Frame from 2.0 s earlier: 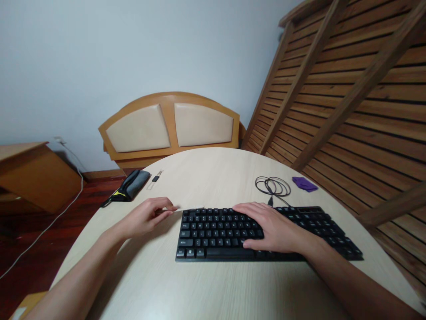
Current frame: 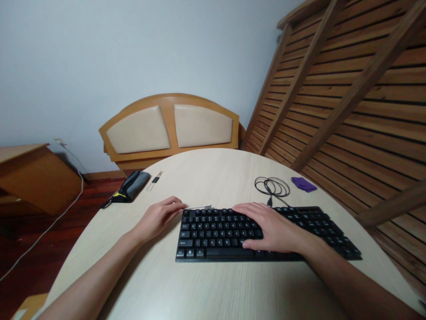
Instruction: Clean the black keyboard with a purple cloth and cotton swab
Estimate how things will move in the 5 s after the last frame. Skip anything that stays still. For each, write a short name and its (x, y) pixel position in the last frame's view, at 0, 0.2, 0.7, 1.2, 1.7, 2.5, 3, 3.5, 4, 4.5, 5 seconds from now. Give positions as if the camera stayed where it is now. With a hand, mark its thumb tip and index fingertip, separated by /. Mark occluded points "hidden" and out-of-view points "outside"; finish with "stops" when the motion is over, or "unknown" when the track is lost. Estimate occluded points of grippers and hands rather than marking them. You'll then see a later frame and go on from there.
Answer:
small white cleaning brush: (195, 208) (189, 209) (191, 209) (196, 212) (195, 211) (172, 213) (167, 213) (176, 214) (182, 215) (195, 216) (198, 216)
black wired keyboard: (262, 234) (261, 234) (260, 235) (247, 236) (245, 236) (254, 233) (259, 230) (258, 232) (255, 233) (251, 234) (247, 235)
left hand: (181, 210)/(189, 209) (178, 209)/(185, 209) (178, 208)/(184, 209) (184, 210)/(190, 213) (180, 211)/(187, 212) (163, 213)/(162, 216) (159, 214)/(158, 216) (167, 214)/(168, 217) (172, 215)/(173, 220) (182, 216)/(186, 218) (182, 216)/(190, 217)
right hand: (243, 247)/(231, 211) (245, 248)/(232, 211) (252, 248)/(241, 207) (238, 251)/(230, 211) (236, 250)/(231, 209) (244, 244)/(237, 208) (254, 243)/(243, 206) (251, 244)/(238, 207) (247, 245)/(236, 209) (242, 247)/(233, 209) (247, 248)/(238, 206)

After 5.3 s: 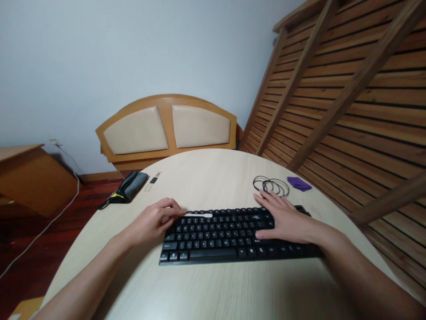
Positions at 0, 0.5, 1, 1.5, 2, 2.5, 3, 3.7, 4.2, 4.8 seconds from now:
small white cleaning brush: (196, 215) (202, 216) (208, 216) (216, 217) (234, 215) (253, 216) (246, 213) (250, 214) (236, 214) (220, 214)
black wired keyboard: (244, 234) (238, 234) (229, 235) stops
left hand: (174, 216)/(188, 214) (183, 217)/(193, 217) (189, 221)/(197, 220) (192, 222)/(209, 220) (213, 219)/(226, 219) (232, 218)/(245, 218) (221, 214)/(236, 216) (226, 215)/(240, 215) (210, 215)/(226, 217) (196, 217)/(211, 216)
right hand: (255, 236)/(255, 196) (247, 238)/(244, 202) (240, 238)/(237, 203) (247, 240)/(242, 204) (262, 234)/(256, 197) (269, 234)/(259, 197) stops

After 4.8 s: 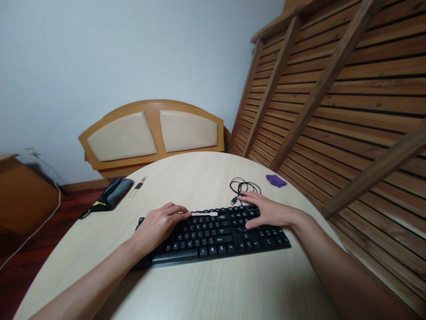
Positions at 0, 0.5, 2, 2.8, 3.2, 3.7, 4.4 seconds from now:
small white cleaning brush: (201, 214) (188, 217) (142, 222) (125, 225) (129, 225) (138, 223) (152, 221)
left hand: (177, 218)/(192, 216) (163, 221)/(180, 219) (113, 228)/(131, 225) (96, 233)/(110, 226) (103, 233)/(117, 226) (109, 233)/(126, 226) (125, 227)/(143, 221)

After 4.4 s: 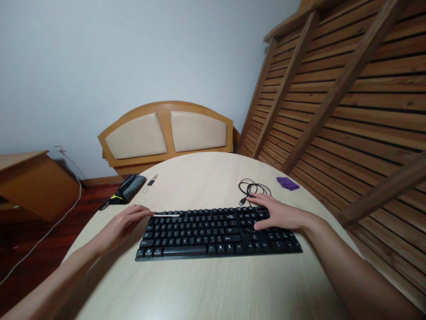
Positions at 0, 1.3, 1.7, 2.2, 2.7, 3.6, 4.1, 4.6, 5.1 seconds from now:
small white cleaning brush: (163, 216) (179, 216) (186, 216) (194, 215) (201, 215) (220, 213) (228, 213) (236, 212) (240, 211)
left hand: (138, 220)/(154, 216) (157, 216)/(170, 215) (163, 215)/(177, 216) (174, 215)/(186, 216) (181, 215)/(192, 215) (199, 215)/(210, 215) (209, 214)/(220, 214) (216, 212)/(226, 213) (220, 212)/(232, 212)

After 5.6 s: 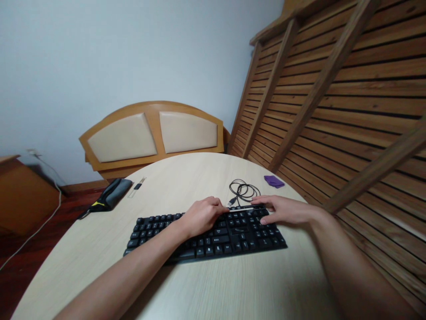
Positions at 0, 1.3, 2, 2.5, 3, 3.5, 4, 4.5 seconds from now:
small white cleaning brush: (238, 210) (245, 210) (231, 218) (236, 218) (250, 217) (261, 215) (248, 216) (235, 219)
left hand: (219, 213)/(231, 212) (227, 214)/(238, 214) (206, 220)/(222, 218) (215, 222)/(228, 222) (232, 221)/(242, 220) (245, 222)/(250, 220) (232, 223)/(238, 219) (215, 226)/(227, 221)
right hand: (259, 224)/(247, 204) (261, 224)/(246, 203) (267, 219)/(249, 206) (268, 210)/(251, 206) (258, 205)/(253, 208) stops

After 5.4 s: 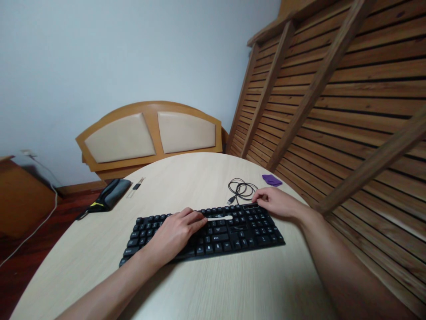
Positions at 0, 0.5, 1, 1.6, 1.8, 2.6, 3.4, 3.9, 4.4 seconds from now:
small white cleaning brush: (217, 219) (209, 220) (193, 222) (180, 220) (174, 218) (150, 222) (136, 223) (135, 222) (142, 222)
black wired keyboard: (206, 232) (205, 232) (206, 232) (211, 229) (215, 226) stops
left hand: (196, 226)/(208, 221) (186, 229)/(199, 223) (166, 227)/(186, 226) (155, 225)/(171, 226) (151, 223)/(165, 225) (137, 224)/(135, 230) (126, 223)/(115, 227) (130, 222)/(124, 226) (134, 223)/(127, 226)
right hand: (257, 203)/(252, 205) (229, 212)/(217, 206) (226, 214)/(215, 205) (229, 210)/(220, 204) (231, 207)/(222, 202) stops

